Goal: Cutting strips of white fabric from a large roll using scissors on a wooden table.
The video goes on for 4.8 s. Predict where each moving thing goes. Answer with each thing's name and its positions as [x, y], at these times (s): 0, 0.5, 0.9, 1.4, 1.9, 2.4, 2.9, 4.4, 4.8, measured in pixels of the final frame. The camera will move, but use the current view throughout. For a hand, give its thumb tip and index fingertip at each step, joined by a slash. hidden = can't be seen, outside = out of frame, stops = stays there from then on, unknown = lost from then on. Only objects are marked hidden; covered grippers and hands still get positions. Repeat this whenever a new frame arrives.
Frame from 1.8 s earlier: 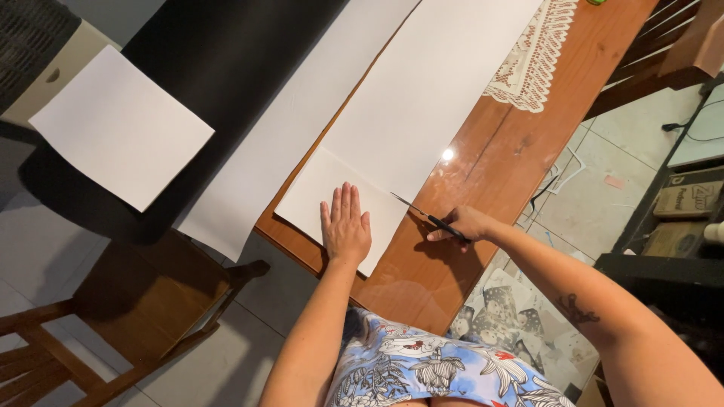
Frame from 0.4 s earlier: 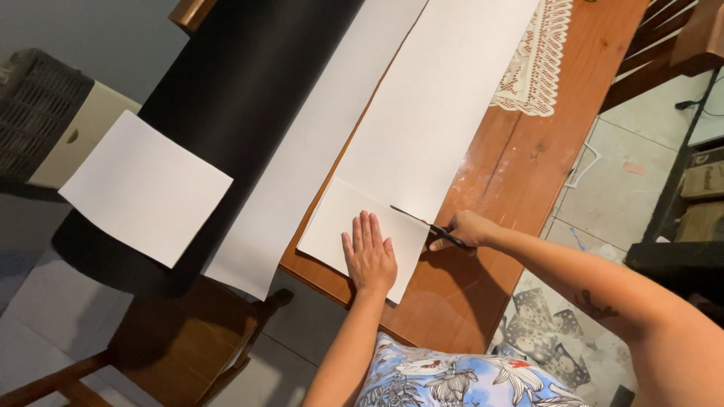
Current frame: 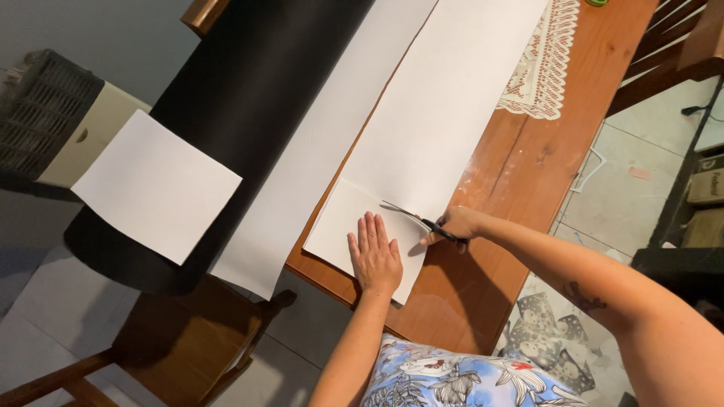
black-handled scissors: [430, 225] [424, 219] [419, 219] [408, 215] [395, 207] [384, 201] [371, 195] [395, 243] [399, 248]
white fabric rectangle: [364, 237] [364, 238] [365, 239] [364, 239] [363, 239] [364, 238] [366, 240] [151, 173] [157, 188]
left hand: [394, 240]/[378, 216] [394, 241]/[377, 217] [394, 241]/[377, 217] [395, 241]/[377, 217] [394, 240]/[376, 219] [395, 240]/[377, 220] [395, 242]/[378, 220] [125, 203]/[83, 199] [143, 208]/[99, 221]
right hand: [422, 247]/[442, 243] [426, 238]/[442, 240] [428, 234]/[432, 240] [410, 225]/[420, 232] [397, 219]/[405, 223] [389, 207]/[396, 215] [378, 202]/[384, 212] [415, 251]/[408, 232] [422, 257]/[412, 232]

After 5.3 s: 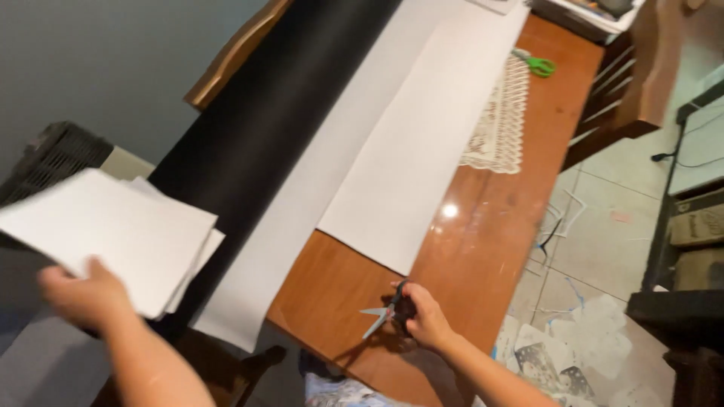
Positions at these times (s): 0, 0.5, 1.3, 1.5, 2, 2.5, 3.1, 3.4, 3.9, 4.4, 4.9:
black-handled scissors: [393, 309] [536, 299] [474, 220] [429, 185] [388, 193] [386, 191] [386, 195] [386, 193] [480, 208] [467, 213] [461, 211]
white fabric rectangle: [113, 235] [407, 311] [425, 243] [388, 214] [375, 219] [375, 218] [374, 221] [373, 220] [370, 216] [373, 211] [372, 210]
left hand: [93, 263]/[69, 273] [387, 321]/[372, 321] [406, 259]/[380, 251] [375, 239]/[353, 238] [339, 261]/[346, 250] [331, 250]/[342, 239] [330, 258]/[342, 246] [336, 248]/[339, 248] [407, 206]/[388, 192] stops
right hand: [391, 313]/[400, 298] [514, 318]/[507, 287] [465, 233]/[464, 216] [425, 203]/[423, 186] [405, 200]/[396, 187] [404, 201]/[397, 188] [404, 204]/[395, 189] [405, 200]/[396, 183] [485, 226]/[497, 222] [459, 228]/[480, 232] [454, 226]/[476, 230]

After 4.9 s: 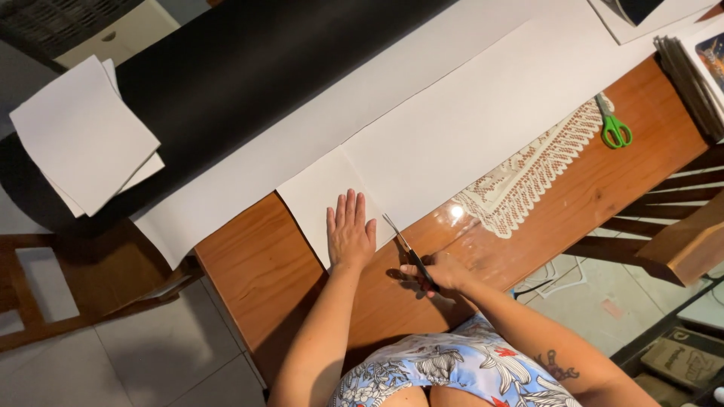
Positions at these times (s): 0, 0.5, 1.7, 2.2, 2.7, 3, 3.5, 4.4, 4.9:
black-handled scissors: [413, 257] [410, 252] [392, 225] [385, 215] [378, 207] [377, 205] [370, 196] [356, 178] [354, 169]
right hand: [395, 269]/[417, 282] [402, 269]/[414, 279] [381, 239]/[394, 252] [379, 232]/[387, 245] [379, 221]/[381, 230] [371, 218]/[382, 229] [361, 206]/[373, 218] [345, 188]/[362, 199] [350, 186]/[367, 197]

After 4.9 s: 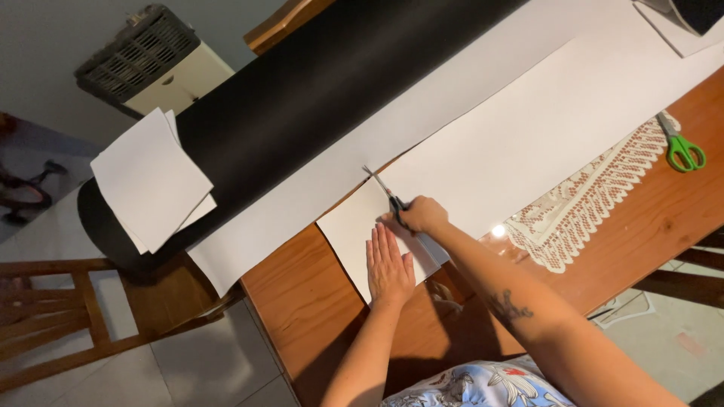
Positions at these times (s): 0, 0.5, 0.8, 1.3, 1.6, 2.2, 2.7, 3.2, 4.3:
black-handled scissors: [393, 200] [397, 253] [406, 258] [415, 252] [410, 251] [399, 256] [491, 177] [466, 171] [465, 171]
white fabric rectangle: [376, 240] [371, 252] [382, 255] [83, 165] [140, 177] stops
white fabric rectangle: hidden hidden hidden [380, 255] [380, 258] [376, 265] [431, 211] [435, 199] [434, 202]
left hand: [410, 254]/[389, 232] [367, 280]/[341, 270] [373, 280]/[369, 272] [82, 229]/[87, 212] [107, 214]/[114, 190] [356, 277]/[342, 276] [389, 209]/[386, 204] [375, 222]/[395, 217] [419, 218]/[406, 222]
right hand: [389, 217]/[407, 228] [422, 270]/[416, 247] [425, 271]/[415, 246] [428, 272]/[425, 249] [425, 271]/[425, 245] [418, 276]/[415, 251] [455, 200]/[472, 185] [463, 190]/[473, 172] [461, 187]/[471, 172]

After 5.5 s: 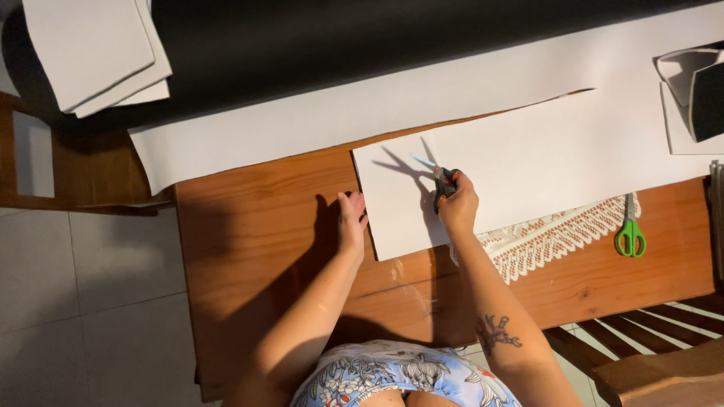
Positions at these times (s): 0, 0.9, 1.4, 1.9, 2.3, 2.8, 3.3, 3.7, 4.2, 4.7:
black-handled scissors: [439, 176] [489, 193] [496, 292] [473, 268] [475, 267] [468, 254] [468, 242] [462, 227] [458, 214] [456, 202]
left hand: [334, 194]/[355, 193] [402, 214]/[388, 187] [442, 220]/[436, 189] [439, 219]/[434, 189] stops
right hand: [441, 197]/[449, 181] [464, 209]/[480, 207] [481, 299]/[490, 316] [453, 277]/[463, 294] [455, 278]/[473, 296] [450, 265]/[466, 282] [449, 252]/[469, 270] [449, 241]/[456, 258] [446, 229]/[450, 245] [444, 215]/[448, 229]

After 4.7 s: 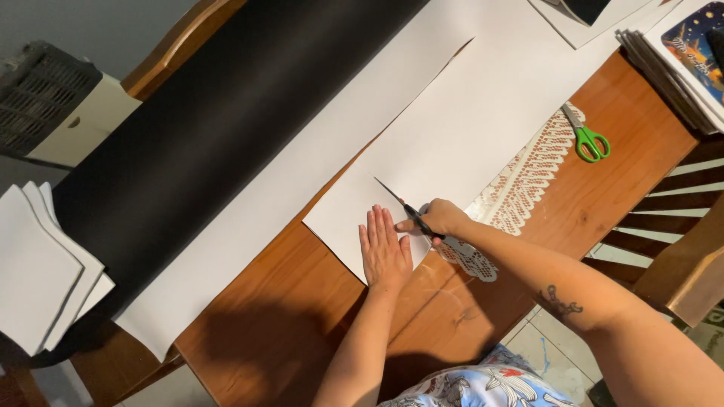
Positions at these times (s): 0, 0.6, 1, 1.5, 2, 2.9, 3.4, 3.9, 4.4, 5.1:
black-handled scissors: [412, 213] [404, 206] [396, 199] [385, 189] [378, 182] [398, 232] [388, 271] [379, 285] [373, 302] [376, 292]
white fabric rectangle: [365, 223] [367, 222] [366, 222] [367, 223] [367, 224] [371, 238] [356, 290] [338, 311] outside [7, 268]
white fabric rectangle: hidden hidden hidden hidden hidden hidden hidden [294, 302] [335, 306] [338, 300]
left hand: [407, 236]/[386, 210] [406, 237]/[384, 211] [407, 237]/[384, 213] [407, 237]/[384, 211] [406, 237]/[384, 211] [361, 257]/[342, 255] [341, 324]/[300, 307] [323, 336]/[310, 334] [1, 270]/outside [15, 310]/outside
right hand: [407, 231]/[421, 239] [404, 221]/[415, 227] [392, 212]/[405, 219] [380, 202]/[395, 211] [372, 195]/[388, 201] [418, 247]/[412, 224] [404, 283]/[395, 266] [395, 299]/[386, 275] [387, 318]/[382, 296] [391, 316]/[387, 290]

